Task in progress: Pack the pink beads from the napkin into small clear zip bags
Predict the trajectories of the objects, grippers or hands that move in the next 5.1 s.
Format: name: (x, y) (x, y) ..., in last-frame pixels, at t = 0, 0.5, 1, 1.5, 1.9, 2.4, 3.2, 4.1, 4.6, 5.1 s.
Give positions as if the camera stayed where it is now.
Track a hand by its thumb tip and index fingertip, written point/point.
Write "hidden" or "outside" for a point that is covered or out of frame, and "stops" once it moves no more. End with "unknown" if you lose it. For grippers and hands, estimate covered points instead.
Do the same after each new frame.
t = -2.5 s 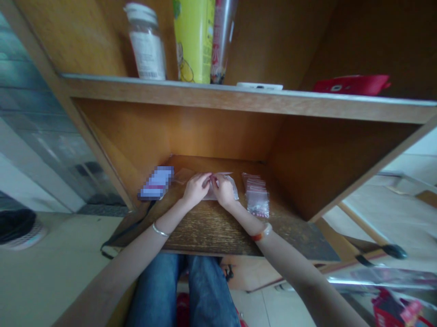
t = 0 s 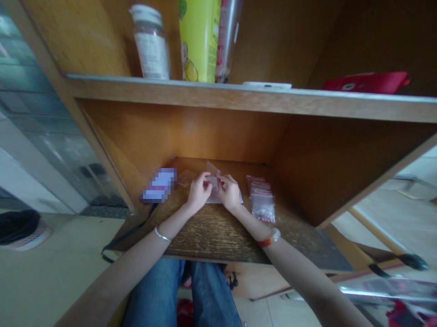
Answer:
small clear zip bag: (214, 172) (208, 176) (217, 181) (214, 182) (212, 180) (213, 184) (215, 181) (211, 180) stops
left hand: (209, 184)/(211, 175) (211, 185)/(215, 168) (211, 186)/(215, 171) (211, 184)/(212, 174) (210, 185)/(213, 177) (216, 189)/(213, 169) (215, 189)/(218, 170) (219, 186)/(214, 171) (221, 188)/(215, 173) (218, 185)/(213, 174)
right hand: (221, 182)/(215, 177) (218, 183)/(211, 181) (216, 181)/(215, 175) (217, 179)/(213, 176) (214, 181)/(212, 179) (213, 180)/(208, 182) (216, 185)/(214, 177) (238, 191)/(236, 192) stops

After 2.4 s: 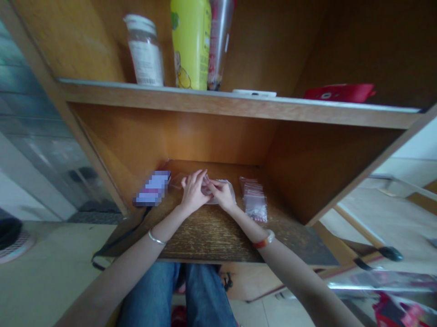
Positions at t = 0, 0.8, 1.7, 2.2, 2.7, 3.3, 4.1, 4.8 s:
pink bead: hidden hidden hidden hidden (230, 191) (213, 176) hidden hidden
right hand: (207, 182)/(202, 184) (210, 187)/(208, 179) (232, 192)/(230, 193) (230, 191)/(228, 192) (231, 192)/(230, 193) (216, 177)/(215, 176) (221, 201)/(219, 199) (221, 194)/(220, 195)

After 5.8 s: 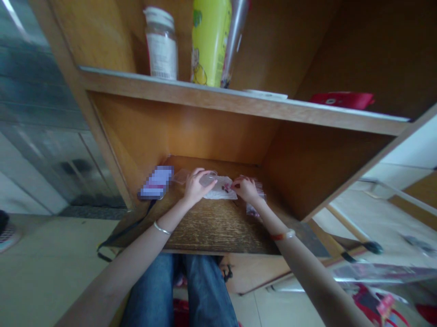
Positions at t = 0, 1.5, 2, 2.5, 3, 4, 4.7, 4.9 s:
pink bead: (231, 186) (228, 175) hidden hidden hidden hidden hidden hidden
right hand: (233, 186)/(232, 189) (230, 174)/(229, 175) (225, 174)/(221, 172) (228, 186)/(225, 187) (219, 175)/(218, 173) (225, 187)/(223, 187) (228, 185)/(228, 185) (229, 184)/(228, 185)

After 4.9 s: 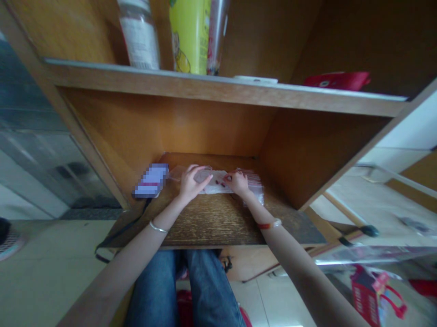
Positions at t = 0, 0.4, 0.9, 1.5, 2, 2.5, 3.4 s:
pink bead: (225, 179) (225, 168) (217, 170) hidden hidden hidden hidden
left hand: (211, 176)/(208, 168) (212, 178)/(208, 169) (212, 178)/(208, 169) (213, 178)/(208, 168) (210, 179)/(207, 170) (202, 169)/(200, 171) (214, 182)/(211, 175)
right hand: (225, 178)/(225, 178) (225, 169)/(224, 169) (218, 171)/(216, 167) (218, 173)/(219, 171) (212, 175)/(211, 171) (217, 175)/(213, 168) (218, 172)/(215, 167)

